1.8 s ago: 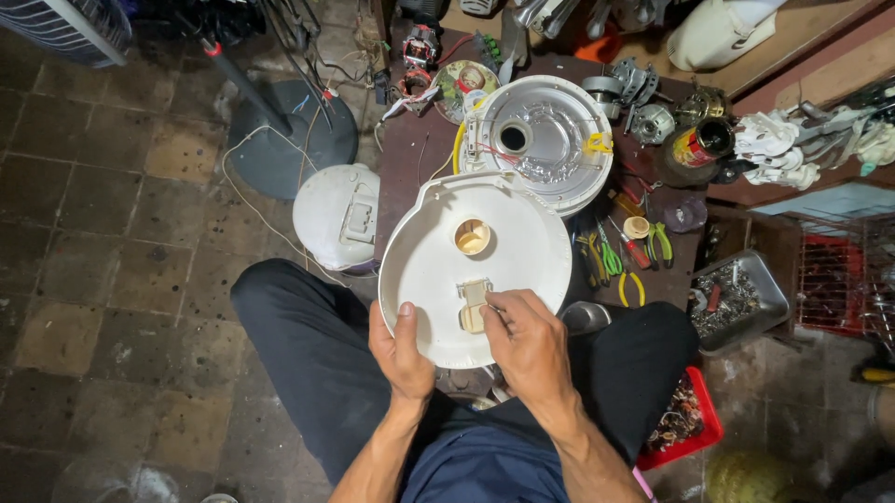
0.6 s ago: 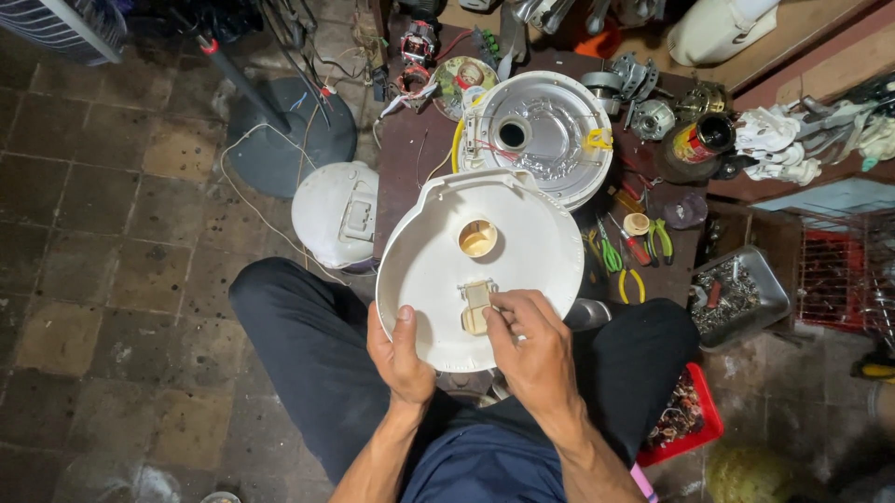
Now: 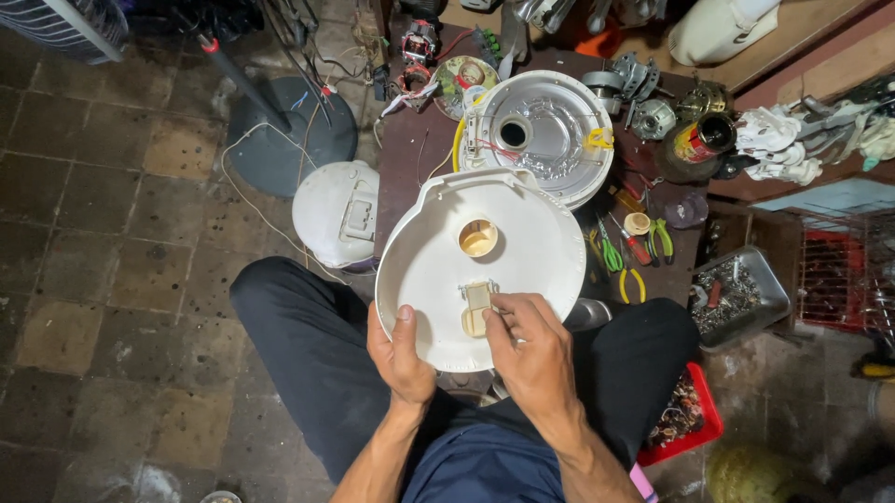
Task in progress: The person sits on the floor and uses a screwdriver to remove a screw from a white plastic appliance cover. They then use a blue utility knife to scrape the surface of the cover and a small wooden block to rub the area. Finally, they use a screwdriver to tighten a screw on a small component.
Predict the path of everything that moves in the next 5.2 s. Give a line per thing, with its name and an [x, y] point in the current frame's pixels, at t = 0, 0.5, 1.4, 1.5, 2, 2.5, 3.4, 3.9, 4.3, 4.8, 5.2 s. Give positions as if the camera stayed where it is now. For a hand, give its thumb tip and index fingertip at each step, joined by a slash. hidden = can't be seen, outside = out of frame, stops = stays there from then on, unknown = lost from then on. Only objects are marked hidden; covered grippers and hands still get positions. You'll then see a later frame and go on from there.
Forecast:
white round plastic appliance cover: [480, 271] [482, 272] [395, 226] [407, 228] stops
small beige plastic latch: [477, 309] [479, 308] [504, 320] [512, 316] [522, 305] [446, 315] [430, 339] [432, 341] [443, 344] [448, 339] [457, 341]
red-handled screwdriver: hidden hidden [523, 252] [523, 252] [523, 252] [522, 254] [512, 360] [513, 358] [517, 364] [523, 382] [542, 399]
left hand: [403, 310]/[407, 284] [404, 310]/[408, 284] [355, 264]/[360, 258] [372, 259]/[380, 261] [377, 270]/[352, 272] [433, 289]/[442, 284] [441, 304]/[445, 323] [438, 302]/[445, 323] [441, 303]/[455, 330] [469, 325]/[459, 355] [479, 333]/[465, 363]
right hand: [491, 316]/[491, 301] [491, 315]/[492, 300] [514, 326]/[516, 316] [519, 322]/[522, 313] [533, 310]/[538, 301] [519, 268]/[521, 254] [516, 371]/[501, 344] [511, 374]/[500, 345] [512, 375]/[507, 354] [506, 370]/[519, 387] [508, 376]/[523, 390]

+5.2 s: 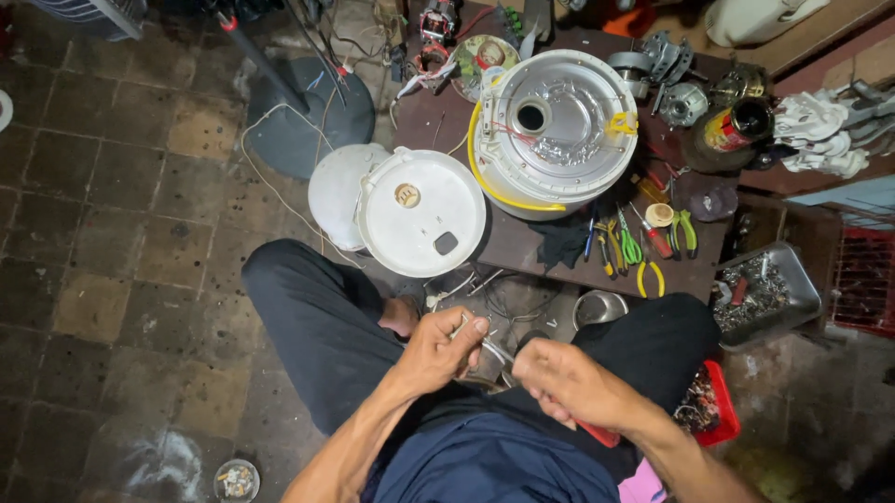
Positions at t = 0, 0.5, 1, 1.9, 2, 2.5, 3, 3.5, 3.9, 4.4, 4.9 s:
small beige plastic latch: [463, 328] [469, 331] [453, 335] [476, 361] [480, 366] [497, 329] [476, 317] [467, 324] [462, 317] [463, 319] [466, 326]
red-handled screwdriver: [548, 391] [553, 399] [549, 401] [562, 354] [562, 355] [581, 364] [528, 406] [567, 369] [566, 366] [559, 359] [557, 375]
left hand: [486, 322]/[471, 351] [496, 330]/[480, 353] [446, 298]/[461, 327] [478, 286]/[496, 369] [482, 290]/[499, 372] [521, 340]/[528, 319] [502, 323]/[512, 311] [485, 301]/[502, 308] [491, 315]/[498, 316] [495, 317]/[501, 326] [498, 331]/[503, 337]
right hand: [514, 366]/[529, 381] [513, 360]/[533, 388] [512, 382]/[519, 396] [507, 347]/[488, 331] [510, 351]/[493, 339] [536, 337]/[536, 332] [524, 365]/[520, 392] [551, 362]/[542, 330] [544, 359]/[532, 333] [540, 352]/[536, 331] [536, 363]/[532, 375]

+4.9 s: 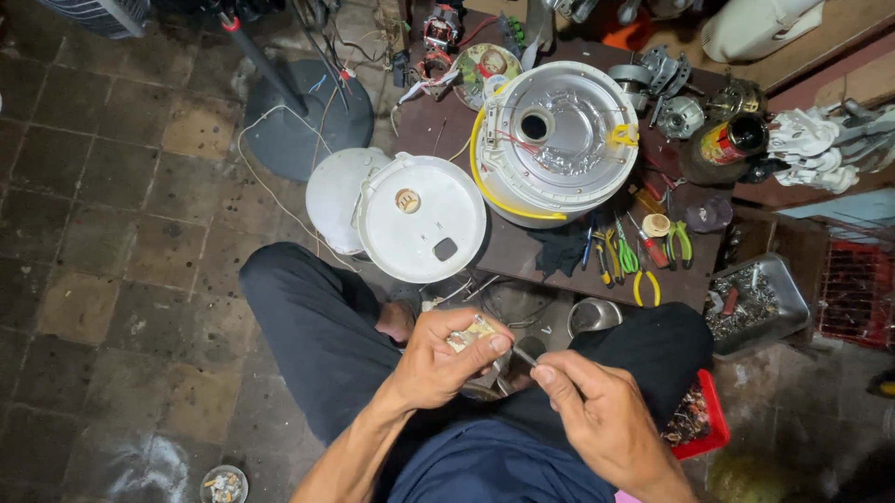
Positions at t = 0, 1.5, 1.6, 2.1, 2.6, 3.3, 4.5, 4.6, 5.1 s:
small beige plastic latch: [473, 334] [480, 352] [481, 352] [484, 351] [479, 353] [462, 317] [492, 299] [494, 296] [501, 299]
red-handled screwdriver: [562, 384] [567, 420] [569, 420] [571, 424] [576, 410] [559, 251] [540, 366] [544, 368] [602, 246]
left hand: [506, 340]/[509, 346] [511, 361]/[509, 368] [512, 360]/[510, 367] [515, 360]/[512, 369] [504, 364]/[511, 356] [469, 312]/[484, 303] [512, 319]/[490, 277] stops
right hand: [542, 372]/[537, 384] [524, 380]/[533, 407] [525, 380]/[533, 406] [532, 376]/[536, 406] [537, 388]/[537, 407] [534, 262]/[516, 252] [538, 347]/[523, 330] [537, 347]/[529, 336] [594, 246]/[602, 239]

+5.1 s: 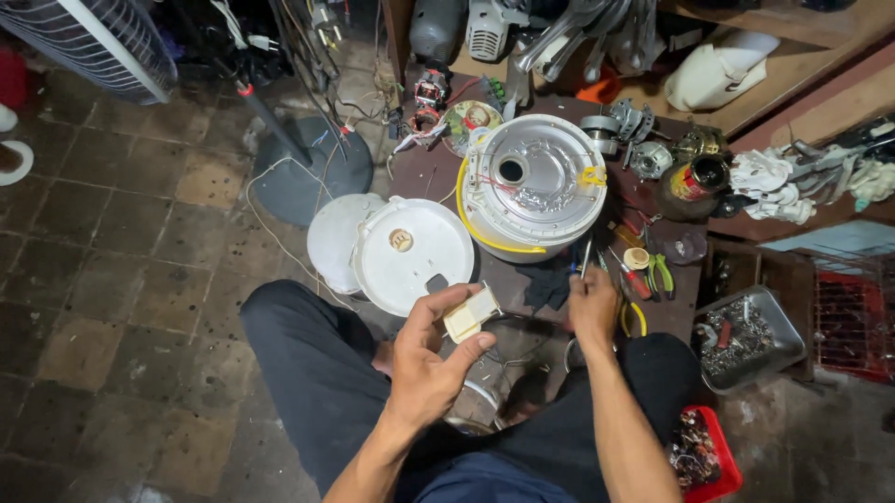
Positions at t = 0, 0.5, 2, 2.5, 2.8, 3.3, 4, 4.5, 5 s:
small beige plastic latch: [471, 313] [412, 298] [416, 270] [425, 271] stops
left hand: [489, 335]/[468, 292] [389, 293]/[426, 281] [445, 274]/[413, 275] [451, 281]/[423, 280] [382, 268]/[371, 260] [367, 284]/[358, 276] stops
right hand: [577, 278]/[584, 271] [571, 271]/[588, 262] [472, 309]/[471, 303] [472, 312]/[472, 306] [435, 294]/[443, 285] [425, 289]/[436, 273] stops

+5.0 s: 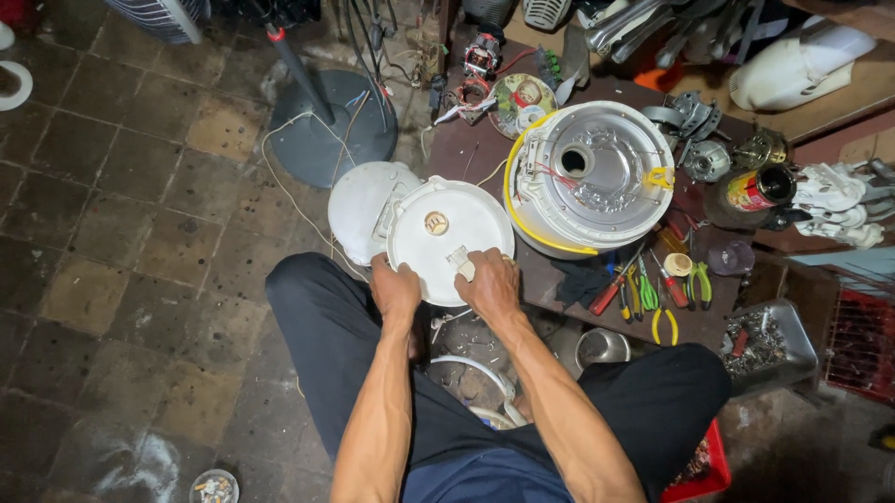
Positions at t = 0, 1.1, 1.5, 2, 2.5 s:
white round plastic appliance cover: [450, 242] [479, 302] [512, 323] stops
small beige plastic latch: [463, 263] [506, 324] [535, 348] [523, 348] [521, 351]
left hand: [402, 265]/[389, 258] [391, 357]/[386, 338] [422, 386]/[414, 361] [420, 376]/[411, 355] [420, 375]/[411, 353]
right hand: [459, 277]/[469, 258] [500, 331]/[524, 316] [520, 353]/[552, 331] [512, 358]/[537, 334] [512, 364]/[532, 340]

